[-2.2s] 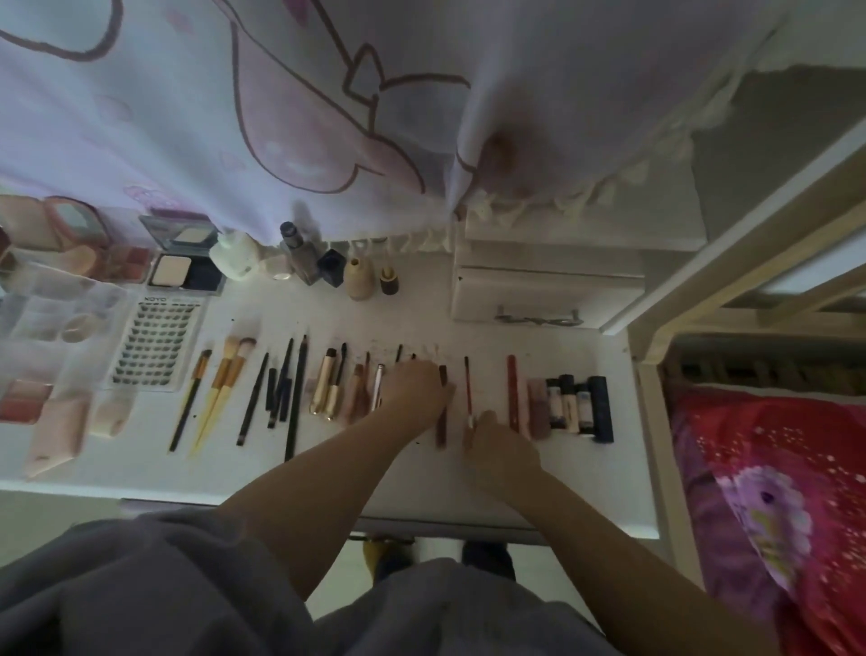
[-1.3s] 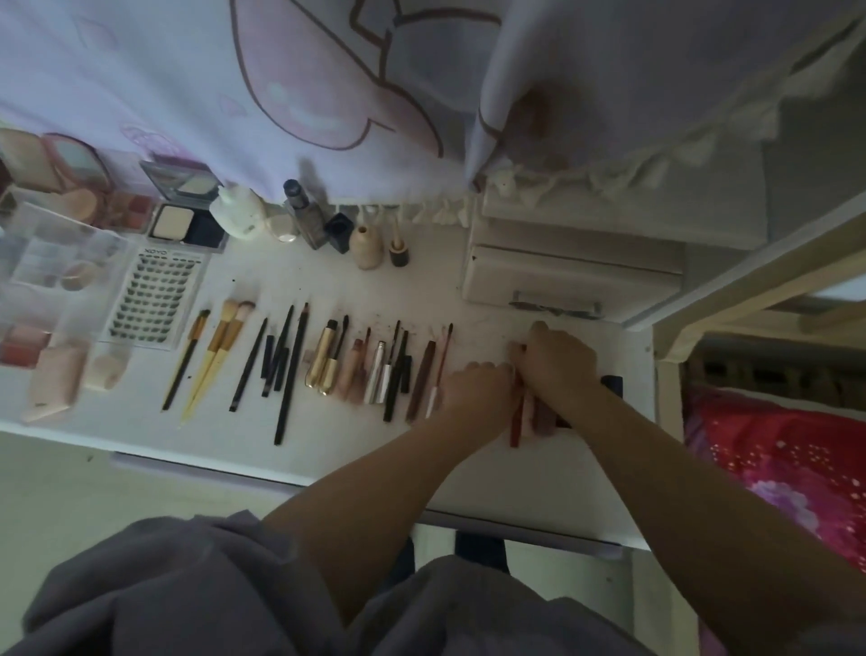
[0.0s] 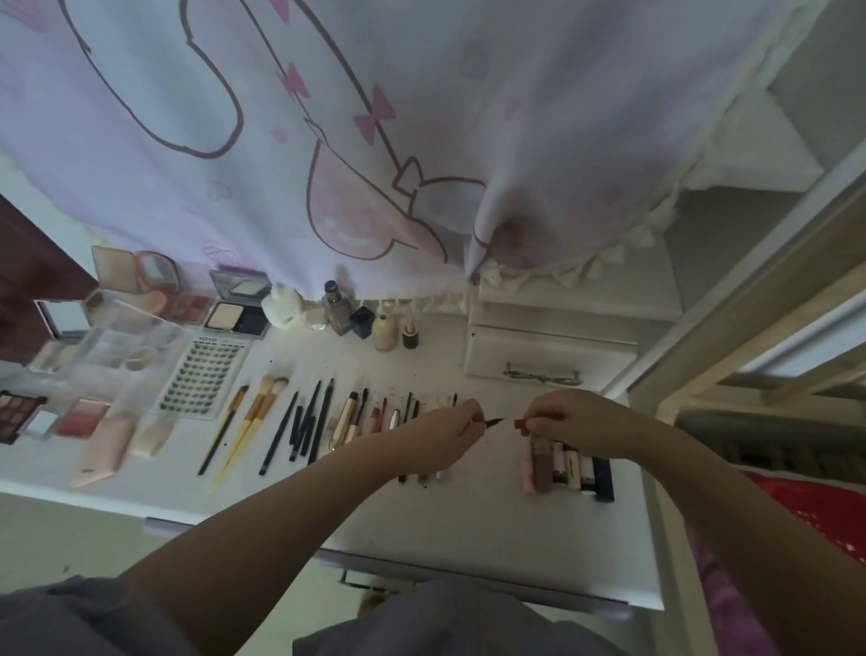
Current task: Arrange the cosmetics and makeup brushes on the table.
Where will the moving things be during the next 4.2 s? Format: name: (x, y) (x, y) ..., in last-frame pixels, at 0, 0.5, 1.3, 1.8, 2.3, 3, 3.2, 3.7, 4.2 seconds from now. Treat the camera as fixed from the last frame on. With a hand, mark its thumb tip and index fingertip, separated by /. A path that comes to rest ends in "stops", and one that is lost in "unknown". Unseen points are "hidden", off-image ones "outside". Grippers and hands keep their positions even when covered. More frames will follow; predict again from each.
red eyeliner pen: (480, 425) (457, 452) stops
red eyeliner cap: (521, 423) (492, 439) (475, 451) stops
small pink and silver lipstick: hidden hidden hidden (522, 431) (517, 431) (491, 412) (490, 401) (497, 409) (499, 411)
translucent peach lipstick cap: hidden hidden hidden hidden hidden (564, 409) (544, 391) (522, 405) (520, 410)
left hand: (484, 422)/(480, 432) (474, 414)/(456, 428) (532, 449)/(516, 458) (525, 446)/(512, 436) (520, 435)/(509, 435) (489, 420)/(490, 422) (493, 409)/(486, 409) (500, 414)/(491, 393) (547, 458)/(521, 457)
right hand: (523, 421)/(520, 435) (491, 439)/(495, 452) (538, 430)/(541, 445) (516, 412)/(535, 450) (508, 414)/(532, 456) (546, 409)/(542, 412) (533, 390)/(533, 399) (516, 404)/(517, 399) (533, 424)/(537, 429)

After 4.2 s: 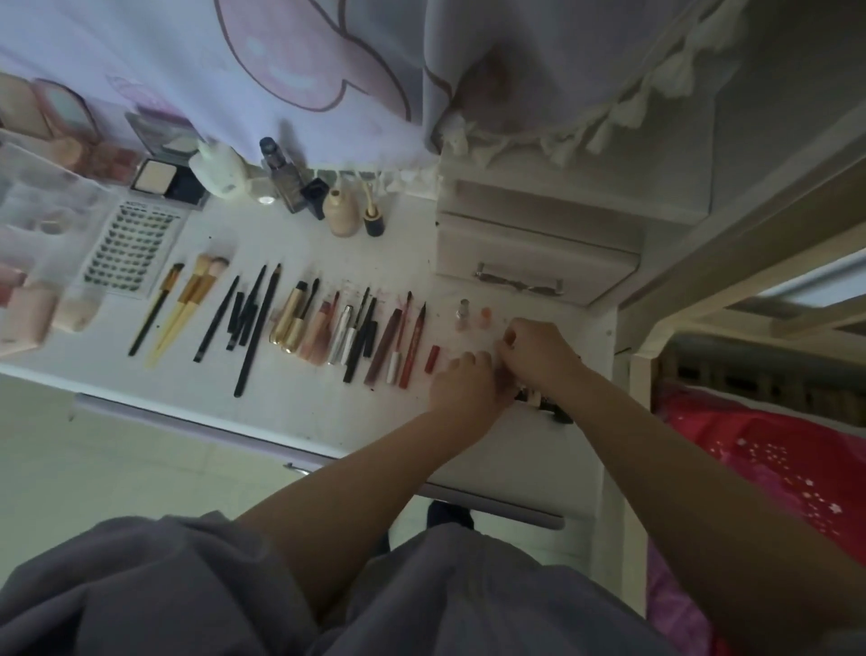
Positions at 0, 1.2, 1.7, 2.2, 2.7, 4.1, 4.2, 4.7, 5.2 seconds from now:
dusty pink lip gloss tube: hidden (435, 313) (442, 300) (447, 299) (454, 300) (452, 337) (454, 340) (419, 324) (451, 348)
clear pink gloss applicator cap: hidden (461, 316) (471, 303) (481, 299) (488, 303) (480, 341) (482, 344) (500, 334) (500, 363)
left hand: (510, 374)/(483, 370) (438, 313)/(438, 313) (443, 301)/(441, 306) (445, 300)/(441, 302) (453, 297)/(448, 300) (455, 331)/(448, 344) (453, 332)/(446, 349) (428, 335)/(434, 339) (456, 349)/(447, 345)
right hand: (501, 337)/(506, 342) (463, 286)/(454, 317) (466, 285)/(457, 316) (487, 262)/(461, 297) (485, 282)/(475, 300) (477, 339)/(476, 333) (483, 348)/(482, 333) (510, 343)/(501, 333) (482, 353)/(486, 353)

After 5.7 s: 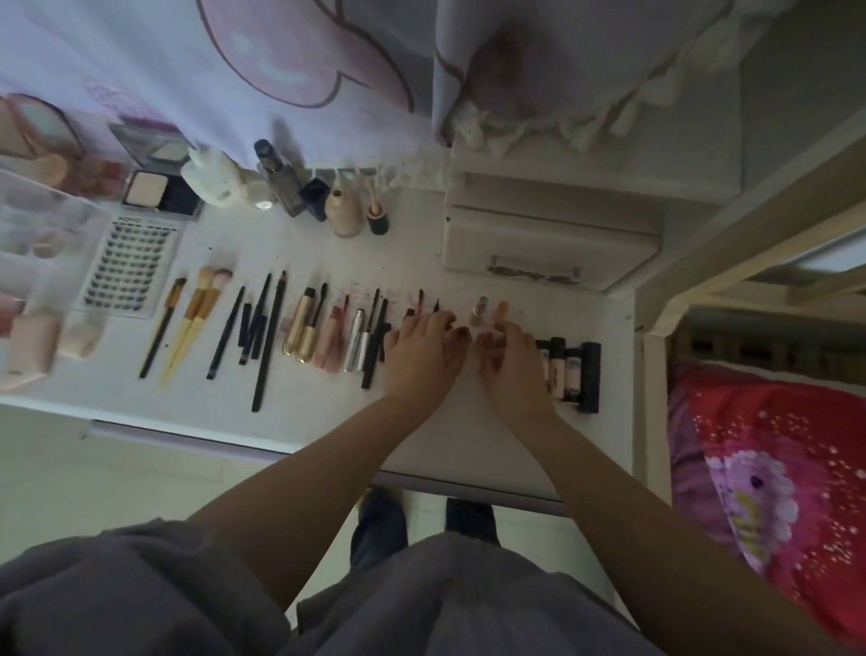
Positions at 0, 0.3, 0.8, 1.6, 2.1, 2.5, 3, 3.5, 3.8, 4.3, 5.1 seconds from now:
pale pink lip tint tube: (541, 380) (541, 380) (523, 369) (481, 388) (453, 403) (461, 406) (465, 406) (463, 404) (467, 417) (420, 393) (451, 374)
black and white applicator cap: (542, 355) (542, 355) (528, 348) (507, 389) (478, 405) (489, 410) (494, 412) (493, 410) (494, 426) (531, 416) (477, 381)
left hand: (463, 337)/(451, 318) (467, 384)/(461, 385) (529, 368)/(503, 372) (488, 382)/(498, 363) (463, 396)/(462, 401) (465, 398)/(470, 394) (470, 399)/(470, 391) (470, 401)/(468, 391) (476, 416)/(474, 416) (428, 388)/(432, 403) (453, 376)/(448, 366)
right hand: (486, 350)/(494, 320) (563, 331)/(545, 329) (515, 336)/(529, 357) (501, 353)/(500, 392) (476, 370)/(475, 389) (491, 379)/(488, 403) (492, 379)/(494, 402) (493, 375)/(492, 400) (496, 401)/(494, 424) (527, 414)/(521, 408) (476, 380)/(476, 376)

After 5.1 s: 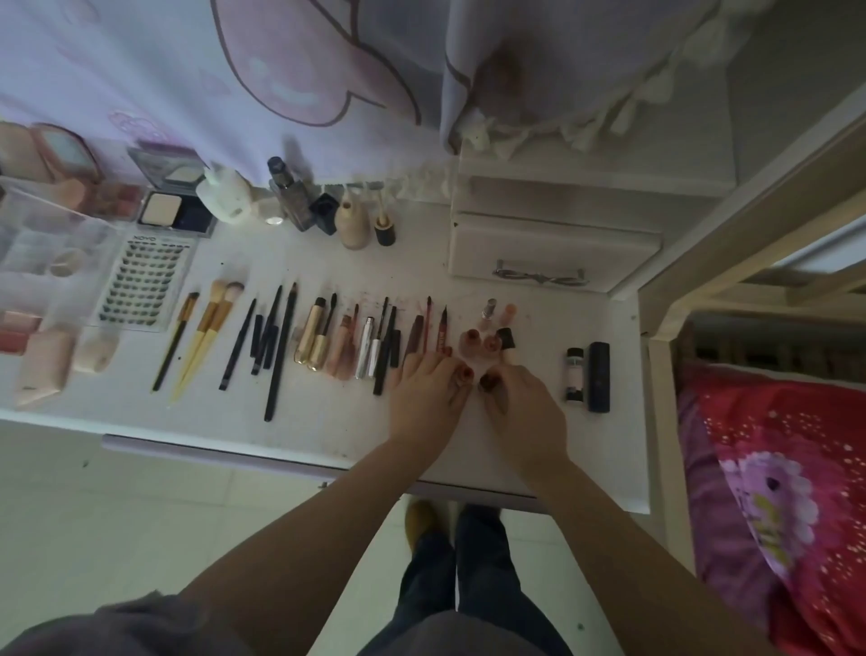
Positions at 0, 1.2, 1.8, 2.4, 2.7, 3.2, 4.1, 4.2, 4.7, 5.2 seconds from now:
beige lip gloss tube: hidden (523, 398) (572, 423) (575, 418) (582, 423) (590, 424) (557, 346) (547, 334) (554, 327) (554, 327)
black gloss applicator cap: (505, 338) (537, 382) (601, 412) (619, 410) (630, 416) (646, 424) (605, 334) (586, 324) (564, 317) (564, 319)
left hand: (464, 380)/(458, 370) (527, 403)/(493, 390) (572, 421)/(549, 436) (578, 428)/(564, 407) (583, 429)/(569, 407) (583, 428)/(571, 409) (562, 339)/(550, 339) (550, 331)/(541, 330) (550, 340)/(532, 337) (566, 386)/(552, 382)
right hand: (488, 383)/(487, 380) (534, 381)/(520, 375) (577, 396)/(586, 413) (597, 400)/(601, 411) (607, 411)/(604, 418) (627, 416)/(614, 413) (589, 342)/(589, 329) (573, 331)/(573, 317) (570, 323)/(564, 305) (561, 353)/(573, 368)

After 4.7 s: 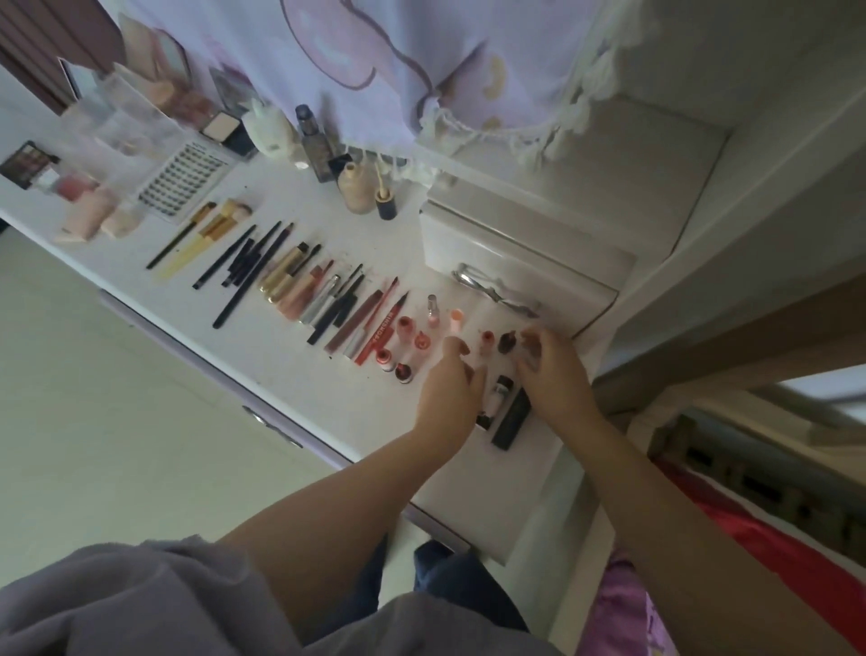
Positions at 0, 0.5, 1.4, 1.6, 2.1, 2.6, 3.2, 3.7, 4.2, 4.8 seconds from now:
pale pink lip tint tube: (491, 408) (482, 400) (441, 387) (439, 389) (436, 393) (433, 410) (464, 370) stops
black and white applicator cap: (502, 387) (490, 390) (457, 397) (458, 402) (453, 403) (505, 427) (504, 379) (485, 376) stops
black lipstick: (506, 434) (506, 434) (506, 434) (506, 434) (506, 434) (506, 434) (506, 434) (506, 434) (491, 447) (460, 470)
black lipstick cap: (520, 404) (520, 404) (520, 404) (520, 404) (520, 404) (520, 404) hidden hidden (517, 433) (504, 421)
left hand: (484, 358)/(471, 349) (475, 406)/(468, 399) (439, 403)/(432, 409) (438, 404)/(431, 408) (438, 406)/(435, 409) (429, 418)/(428, 416) (471, 374)/(467, 365) (465, 389)/(452, 371) (488, 448)/(477, 432) (476, 473)/(463, 458)
right hand: (514, 351)/(520, 333) (482, 372)/(493, 394) (454, 382)/(455, 405) (455, 383)/(453, 407) (447, 387)/(446, 407) (504, 432)/(496, 427) (494, 382)/(503, 370) (498, 382)/(505, 356) (495, 430)/(504, 429) (446, 460)/(471, 508)

